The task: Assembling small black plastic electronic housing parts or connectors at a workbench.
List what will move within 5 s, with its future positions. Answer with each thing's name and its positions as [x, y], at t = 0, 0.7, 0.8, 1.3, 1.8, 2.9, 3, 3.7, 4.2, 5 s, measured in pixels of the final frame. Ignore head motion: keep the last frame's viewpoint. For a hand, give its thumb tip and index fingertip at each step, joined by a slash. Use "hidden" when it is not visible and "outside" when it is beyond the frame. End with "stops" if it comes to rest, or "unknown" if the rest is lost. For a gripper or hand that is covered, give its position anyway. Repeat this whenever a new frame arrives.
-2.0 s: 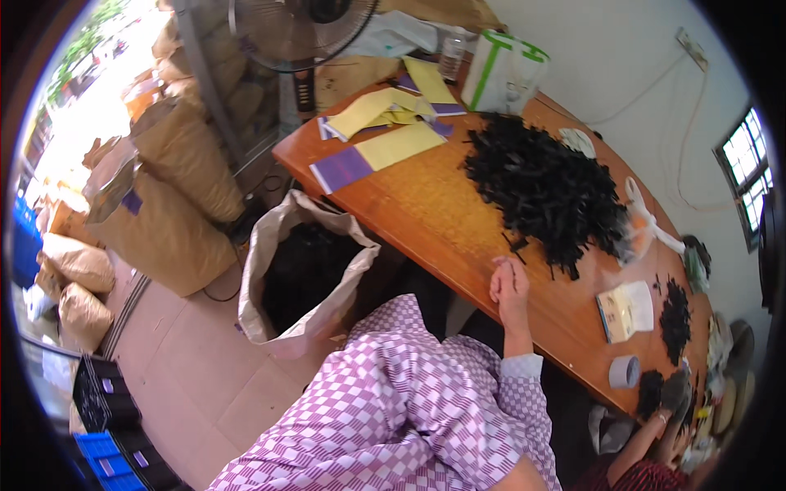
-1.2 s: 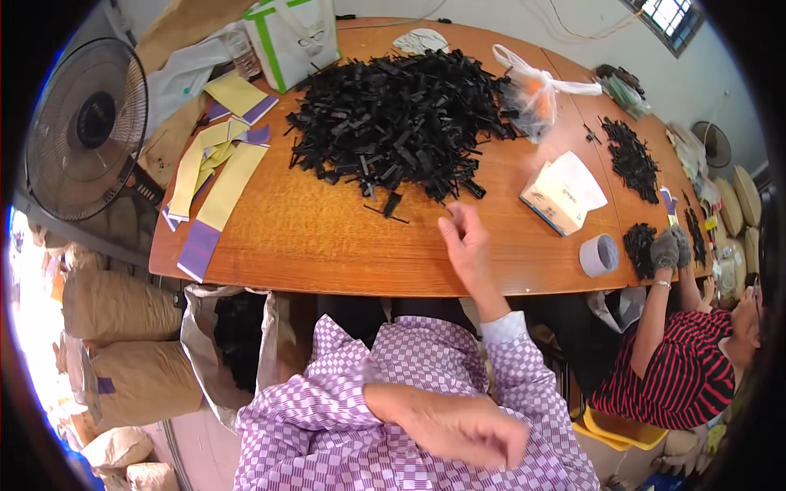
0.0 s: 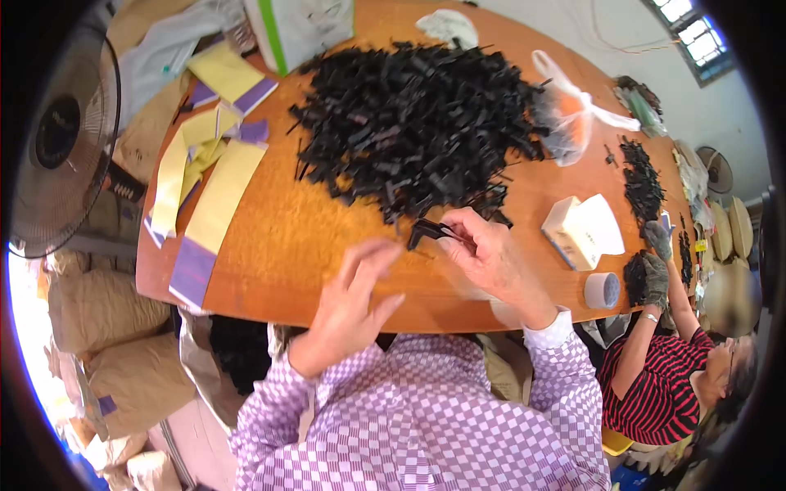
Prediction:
black plastic housing part: [426, 231] [400, 294] [400, 295] [389, 293] [384, 291] [388, 300] [387, 299] [364, 289] [375, 318] [367, 306]
black plastic housing part: [416, 235] [416, 235] [416, 235] [416, 235] [416, 235] [416, 235] [416, 235] [416, 235] [412, 249] [383, 286]
small metal blade tool: hidden hidden hidden hidden hidden [409, 284] [407, 283] [375, 283] [423, 259] [398, 277]
left hand: [395, 308]/[395, 266] [391, 320]/[393, 291] [394, 319]/[394, 292] [395, 308]/[390, 279] [380, 302]/[385, 278] [390, 313]/[394, 278] [390, 312]/[394, 278] [370, 294]/[364, 279] [379, 279]/[390, 277] [392, 296]/[382, 271]
right hand: [445, 236]/[455, 220] [404, 297]/[411, 281] [402, 295]/[408, 283] [405, 299]/[389, 287] [390, 295]/[379, 279] [393, 298]/[387, 297] [394, 297]/[388, 297] [374, 290]/[373, 289] [425, 266]/[430, 260] [408, 292]/[404, 287]

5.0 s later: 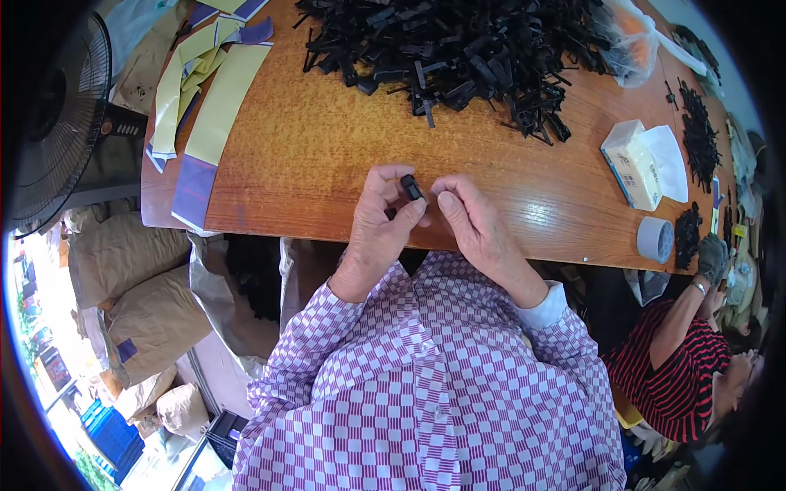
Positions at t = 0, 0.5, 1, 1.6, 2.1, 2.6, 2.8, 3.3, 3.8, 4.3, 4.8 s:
black plastic housing part: [391, 214] [387, 212] [383, 210] [410, 250] hidden hidden hidden hidden hidden hidden hidden
black plastic housing part: [411, 189] [396, 196] [394, 185] [445, 208] [423, 197] [393, 191] [379, 192] [235, 217] hidden hidden hidden
black plastic housing part: hidden hidden hidden hidden hidden hidden hidden hidden hidden [488, 119] [416, 175]
black plastic housing part: hidden hidden hidden hidden hidden hidden hidden hidden hidden [530, 113] [482, 153]
small metal blade tool: [431, 181] [410, 194] [434, 189] [464, 183] [432, 187] [400, 192] [387, 191] hidden hidden hidden [450, 180]
left hand: [422, 203]/[411, 172] [408, 207]/[400, 180] [410, 194]/[400, 174] [435, 200]/[448, 176] [420, 207]/[425, 175] [395, 204]/[395, 173] [382, 205]/[381, 176] [243, 228]/[238, 209] [252, 220]/[240, 197] [329, 205]/[320, 172] [417, 198]/[404, 133]
right hand: [443, 199]/[438, 193] [414, 198]/[411, 197] [431, 190]/[427, 187] [455, 200]/[437, 187] [439, 191]/[423, 185] [407, 192]/[389, 183] [392, 194]/[373, 188] [461, 181]/[467, 158] [546, 135]/[556, 121] [522, 134]/[524, 146] [434, 189]/[433, 208]

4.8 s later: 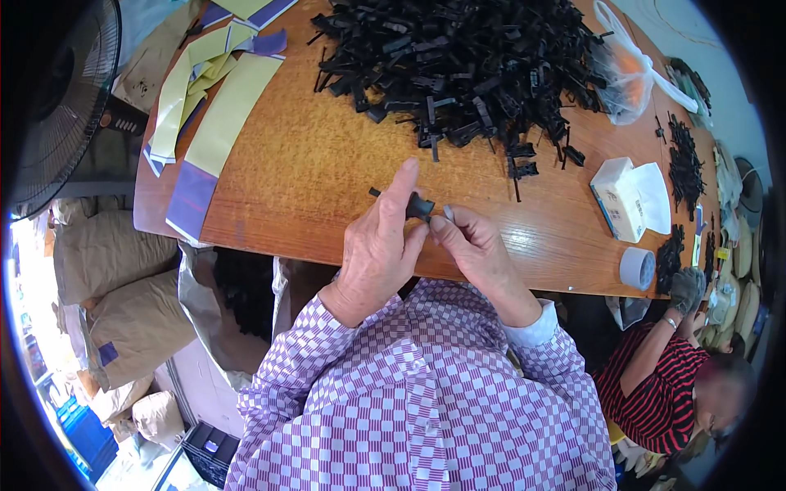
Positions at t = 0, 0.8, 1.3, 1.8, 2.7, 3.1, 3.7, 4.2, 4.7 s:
black plastic housing part: [418, 206] [372, 190] [398, 197] [396, 192] [390, 207] [393, 206] [222, 246] hidden hidden
black plastic housing part: [482, 189] [398, 254] [398, 254] [398, 254] [398, 254] [398, 254] [398, 254] [378, 259] [364, 290]
small metal blade tool: [448, 212] [388, 196] [408, 192] [466, 191] [420, 202] [400, 207] [412, 235] hidden hidden
left hand: [417, 228]/[412, 167] [384, 205]/[372, 164] [402, 208]/[398, 180] [389, 187]/[399, 156] [395, 217]/[401, 186] [394, 217]/[400, 186] [230, 252]/[224, 233] [316, 250]/[322, 224] [359, 276]/[386, 263]
right hand: [433, 221]/[431, 238] [399, 198]/[392, 199] [409, 200]/[408, 203] [448, 199]/[435, 198] [417, 205]/[397, 195] [403, 210]/[391, 194] [399, 260]/[419, 236] [394, 265]/[398, 245] [393, 283]/[380, 269]

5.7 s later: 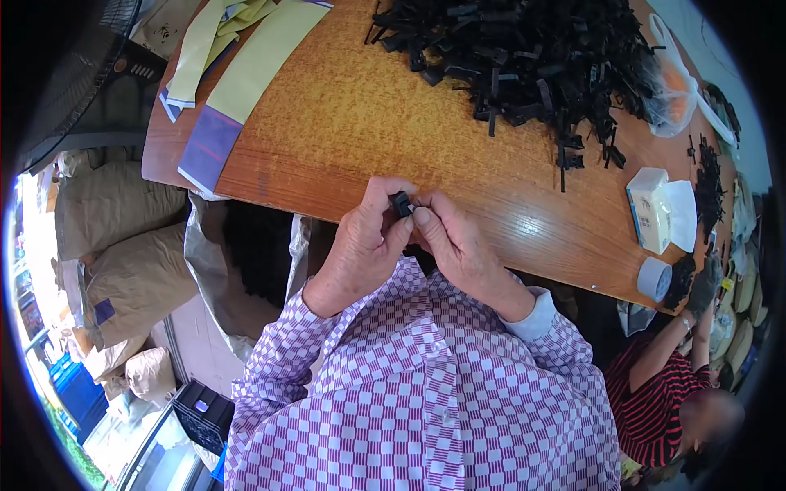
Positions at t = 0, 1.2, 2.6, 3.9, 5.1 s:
black plastic housing part: [402, 204] [458, 221] [466, 191] [411, 236] [434, 234]
black plastic housing part: [571, 161] [571, 161] [571, 161] [430, 183] [439, 193]
small metal blade tool: [411, 209] [479, 205] [453, 190] [461, 210] [468, 189]
left hand: [409, 221]/[408, 190] [445, 213]/[459, 181] [451, 198]/[462, 172] [432, 184]/[438, 161] [460, 201]/[462, 175]
right hand: [420, 212]/[410, 213] [467, 211]/[448, 197] [459, 195]/[443, 178] [456, 216]/[456, 212] [471, 197]/[461, 195]

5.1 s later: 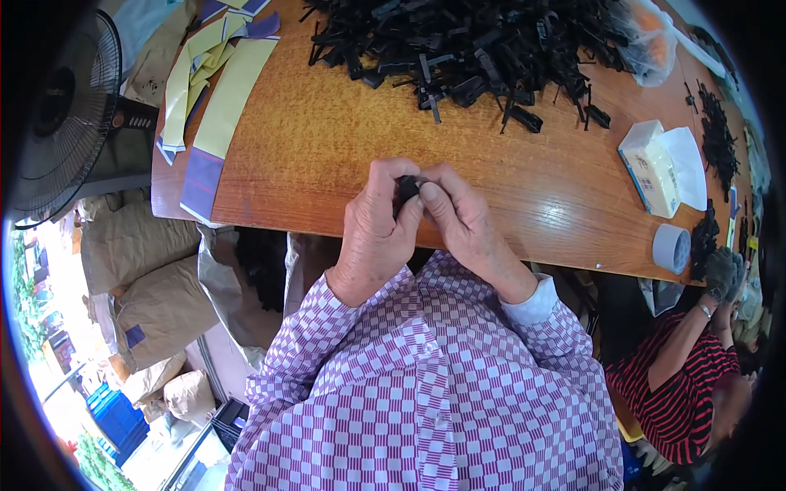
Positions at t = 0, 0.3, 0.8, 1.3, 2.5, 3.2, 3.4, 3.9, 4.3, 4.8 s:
black plastic housing part: [380, 231] [382, 229] [382, 253] hidden hidden hidden hidden hidden hidden hidden
black plastic housing part: [407, 190] [396, 182] [412, 205] [377, 189] [210, 221] hidden hidden hidden hidden hidden
black plastic housing part: [598, 117] [598, 117] [598, 117] [598, 117] hidden [457, 184] [405, 224] [370, 206] [375, 204] [400, 194]
small metal blade tool: [420, 182] [461, 182] [442, 175] [392, 188] hidden hidden hidden [401, 214] [386, 207] [408, 191]
left hand: [417, 195]/[409, 168] [389, 176]/[394, 148] [411, 208]/[427, 176] [381, 199]/[383, 168] [211, 231]/[205, 213] [384, 199]/[399, 164] [378, 211]/[418, 193] [374, 215]/[377, 191] [389, 218]/[374, 188] [401, 205]/[398, 178]
right hand: [422, 188]/[416, 188] [439, 192]/[429, 182] [421, 195]/[408, 192] [397, 184]/[382, 179] [576, 133]/[588, 113] [486, 185]/[476, 154] [429, 224]/[409, 196] [400, 219]/[393, 194] [389, 208]/[389, 211] [411, 199]/[413, 203]

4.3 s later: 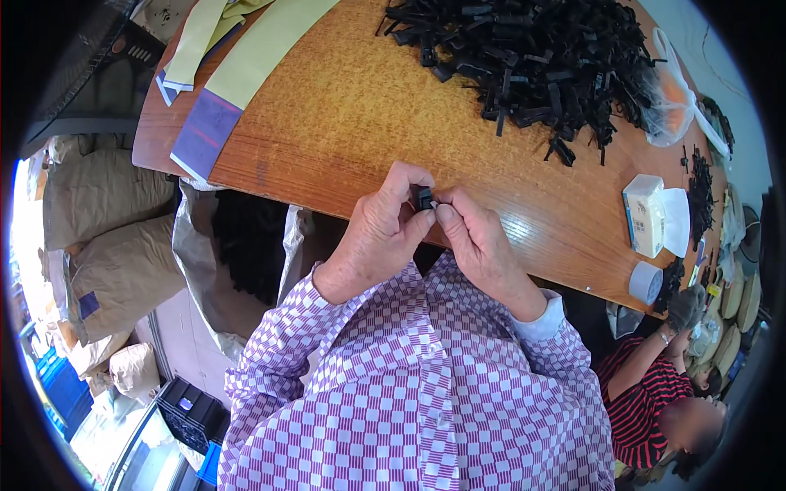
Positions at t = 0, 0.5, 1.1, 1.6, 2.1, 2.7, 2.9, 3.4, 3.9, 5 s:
black plastic housing part: [422, 199] [451, 195] [463, 187] [458, 200] [440, 192] [471, 195] [472, 194] [452, 227] [429, 239] hidden
black plastic housing part: [562, 151] [562, 151] [562, 151] [562, 151] [562, 151] [562, 151] [562, 151] [544, 157] [469, 213] [454, 202]
small metal blade tool: [435, 205] [456, 193] [512, 194] [484, 182] [451, 191] [469, 193] [471, 192] hidden hidden [462, 201]
left hand: [430, 216]/[426, 183] [444, 205]/[455, 179] [454, 182]/[461, 153] [460, 212]/[474, 179] [437, 207]/[450, 171] [464, 203]/[483, 174] [469, 202]/[487, 175] [454, 184]/[464, 199] [445, 179]/[476, 195] [455, 210]/[460, 182]
right hand: [442, 207]/[434, 209] [459, 202]/[456, 205] [498, 200]/[484, 189] [468, 199]/[450, 189] [461, 194]/[436, 178] [479, 198]/[458, 177] [478, 198]/[460, 181] [547, 171]/[558, 159] [482, 221]/[473, 192] [467, 206]/[458, 202]

